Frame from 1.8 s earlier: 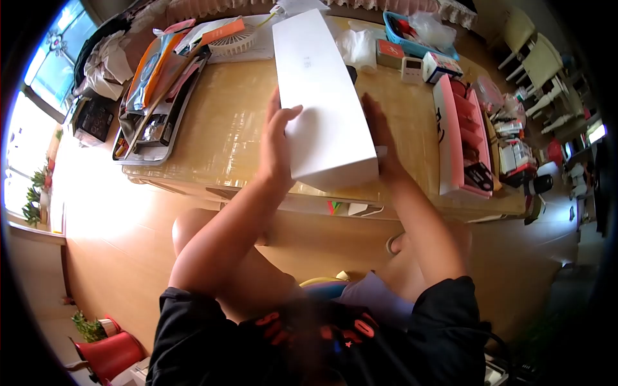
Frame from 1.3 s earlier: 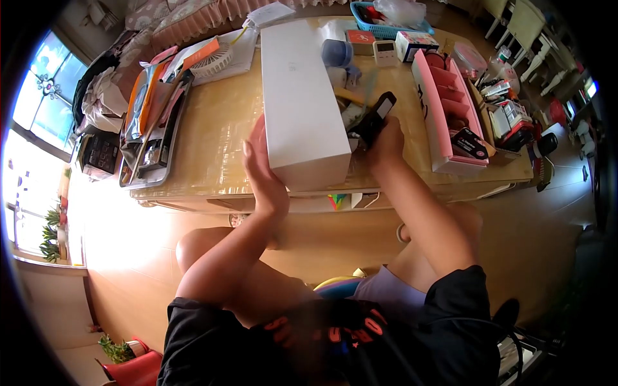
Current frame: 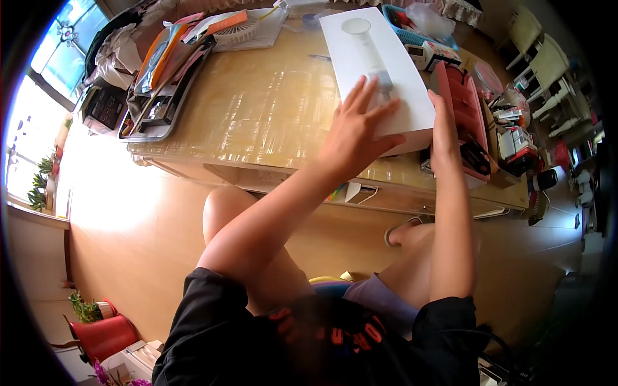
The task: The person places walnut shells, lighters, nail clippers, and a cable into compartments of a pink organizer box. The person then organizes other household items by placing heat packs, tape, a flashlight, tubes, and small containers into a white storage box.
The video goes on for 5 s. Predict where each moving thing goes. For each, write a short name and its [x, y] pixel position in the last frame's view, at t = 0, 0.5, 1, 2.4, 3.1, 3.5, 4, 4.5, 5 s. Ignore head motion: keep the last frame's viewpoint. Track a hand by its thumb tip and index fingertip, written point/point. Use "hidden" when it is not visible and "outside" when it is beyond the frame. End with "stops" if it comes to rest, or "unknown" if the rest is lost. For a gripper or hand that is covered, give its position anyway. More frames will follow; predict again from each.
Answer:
white cardboard storage box: [377, 77] [369, 78] [335, 78] [204, 86] [165, 117] [195, 164] [229, 148] [292, 157] [294, 180]
pink heat pack packet: hidden hidden [339, 143] [381, 93] [382, 126] [382, 126] [382, 126] [382, 126] [391, 118]
left hand: [399, 136]/[400, 89] [348, 91]/[351, 91] [288, 82]/[309, 91] [192, 95]/[233, 78] [148, 148]/[195, 125] [174, 192]/[219, 193] [136, 147]/[175, 134] [189, 123]/[199, 126] [211, 135]/[210, 133]
right hand: [430, 91]/[419, 91] [415, 89]/[409, 82] [401, 89]/[379, 82] [358, 124]/[347, 100] [327, 115]/[315, 88] [307, 72]/[328, 47] [350, 121]/[343, 108] [392, 141]/[392, 137] [396, 114]/[409, 92]

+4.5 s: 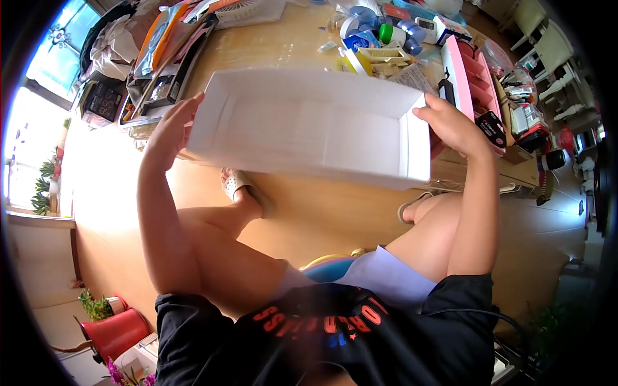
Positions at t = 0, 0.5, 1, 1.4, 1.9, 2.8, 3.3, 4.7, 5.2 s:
white cardboard storage box: [311, 125] [312, 152] [317, 150] [310, 135] [311, 136] [314, 146] stops
pink heat pack packet: [412, 81] [411, 86] [438, 56] [376, 66] [344, 113] [355, 115] [359, 121] [367, 124] [366, 127]
left hand: [197, 94]/[207, 99] [221, 107]/[219, 106] [225, 96]/[226, 98] [222, 83]/[222, 83] [231, 78]/[236, 66] [230, 83]/[240, 69] [268, 58]/[281, 45] [326, 165]/[334, 166] [337, 152]/[352, 156]
right hand: [414, 109]/[412, 106] [414, 83]/[425, 62] [461, 54]/[458, 49] [426, 62]/[421, 43] [375, 113]/[353, 91] [387, 138]/[376, 132] [392, 149]/[381, 138] [397, 140]/[386, 135] [399, 134]/[384, 126]

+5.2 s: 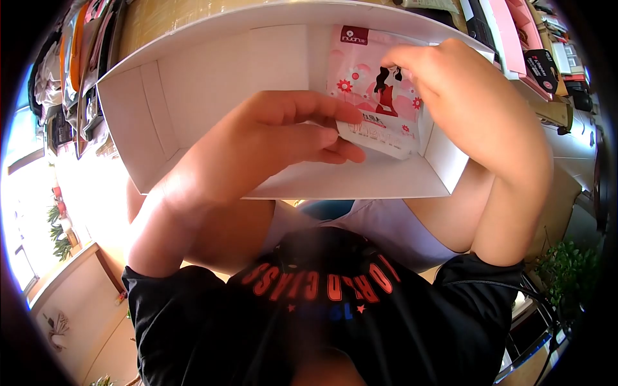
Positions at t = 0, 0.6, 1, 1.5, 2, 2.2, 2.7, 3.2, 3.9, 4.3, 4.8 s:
white cardboard storage box: [293, 99] [293, 99] [293, 99] [293, 99] [294, 127] [292, 149] [287, 178] [311, 163] [315, 153] stops
pink heat pack packet: [377, 92] [379, 102] [383, 90] [386, 84] [377, 99] [381, 125] [382, 150] stops
left hand: [326, 132]/[352, 125] [342, 145]/[346, 123] [357, 197]/[370, 149] [344, 183]/[369, 145] [345, 199]/[360, 157] [350, 215]/[362, 189] [352, 247]/[361, 219] [358, 237]/[364, 219] [352, 217]/[353, 208] [283, 36]/[290, 27] [287, 18]/outside
right hand: [426, 76]/[398, 61] [416, 71]/[397, 53] [419, 60]/[400, 47] [424, 107]/[407, 97] [390, 125]/[377, 112] [368, 99]/[340, 61] [367, 122]/[368, 112] [356, 100]/[379, 104] [362, 98]/[384, 92] outside outside

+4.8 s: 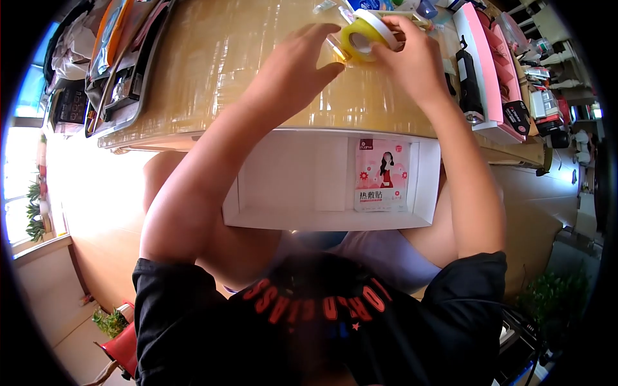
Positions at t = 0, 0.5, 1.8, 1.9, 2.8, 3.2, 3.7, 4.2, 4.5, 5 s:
wide yellow tape roll: [362, 40] [365, 62] [405, 156] [407, 157] [402, 162] stops
thin white tape roll: [378, 29] [394, 57] [436, 130] [435, 136] [406, 165] [407, 164] [401, 164] stops
black flashlight: [469, 85] [469, 85] [469, 85] [469, 85] [469, 85] [484, 101] [470, 102] [468, 79] [362, 163] [369, 207]
left hand: [340, 65]/[339, 27] [371, 88]/[363, 30] [385, 182]/[404, 162] [388, 181]/[407, 160] [398, 164]/[395, 163] [392, 160]/[392, 158] [372, 155]/[366, 153] [322, 98]/[328, 113] [324, 125]/[327, 134] [336, 202]/[333, 191]
right hand: [372, 44]/[381, 21] [391, 47]/[392, 57] [441, 94]/[448, 97] [441, 98]/[445, 98] [459, 81]/[458, 76] [466, 84]/[468, 70] [463, 78]/[462, 78] [468, 63]/[475, 54] [397, 158]/[379, 111] [376, 210]/[364, 191]

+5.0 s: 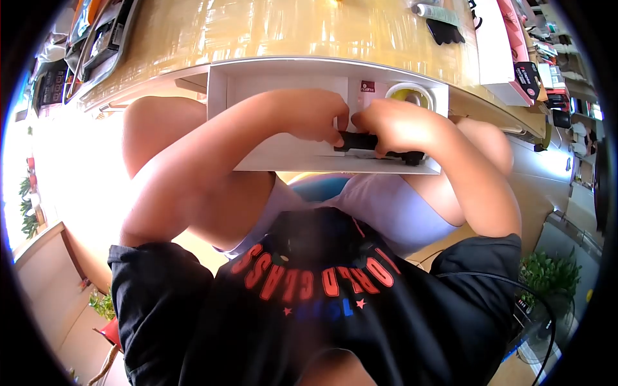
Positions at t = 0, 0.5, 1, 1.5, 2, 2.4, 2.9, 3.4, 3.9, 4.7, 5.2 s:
flat black wavy-edged scraper: [445, 33] [445, 33] [445, 33] [443, 32] [442, 39] [427, 42] [396, 71] [365, 107] [364, 104] [368, 101] [359, 89]
left hand: [339, 143]/[335, 132] [343, 148]/[338, 137] [340, 143]/[336, 128] [345, 152]/[351, 136] [359, 135]/[353, 126] [363, 126]/[357, 120] [382, 81]/[373, 94] [363, 114]/[342, 120] [351, 106]/[339, 104] [357, 121]/[388, 106] [380, 117]/[394, 100]
right hand: [382, 155]/[368, 134] [403, 113]/[405, 118] [444, 54]/[444, 61] [455, 40]/[453, 29] [449, 54]/[445, 33] [436, 58]/[446, 40] [411, 81]/[408, 78] [432, 82]/[445, 95] [421, 108]/[428, 115] [421, 129]/[404, 114] [427, 136]/[411, 126]

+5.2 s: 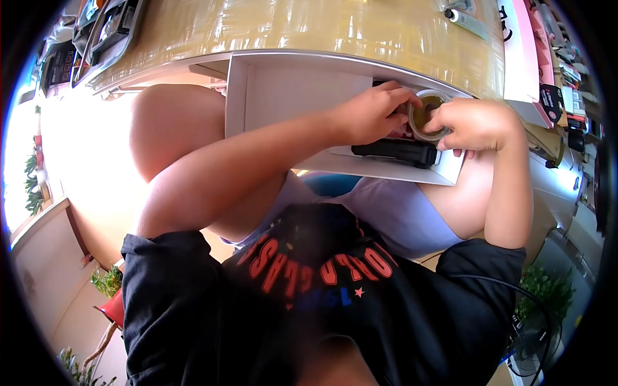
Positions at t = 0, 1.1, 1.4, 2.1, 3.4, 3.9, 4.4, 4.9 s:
thin white tape roll: [430, 115] [416, 117] stops
flat black wavy-edged scraper: [382, 91] [391, 109] [388, 103] [386, 93] [384, 112] stops
pale green cream tube: [467, 23] hidden hidden [469, 21] [390, 100] [372, 89] [389, 76] [389, 76]
left hand: [402, 121]/[417, 106] [385, 113]/[402, 104] [386, 121]/[403, 109] [384, 125]/[402, 102] [360, 96]/[354, 85] [348, 86]/[335, 82] [389, 97]/[379, 101] outside
right hand: [446, 147]/[431, 133] [449, 128]/[430, 115] [456, 124]/[438, 111] [475, 25]/[473, 13] [425, 104]/[419, 101] [431, 115]/[408, 99] [409, 38]/[388, 32] [383, 21]/outside

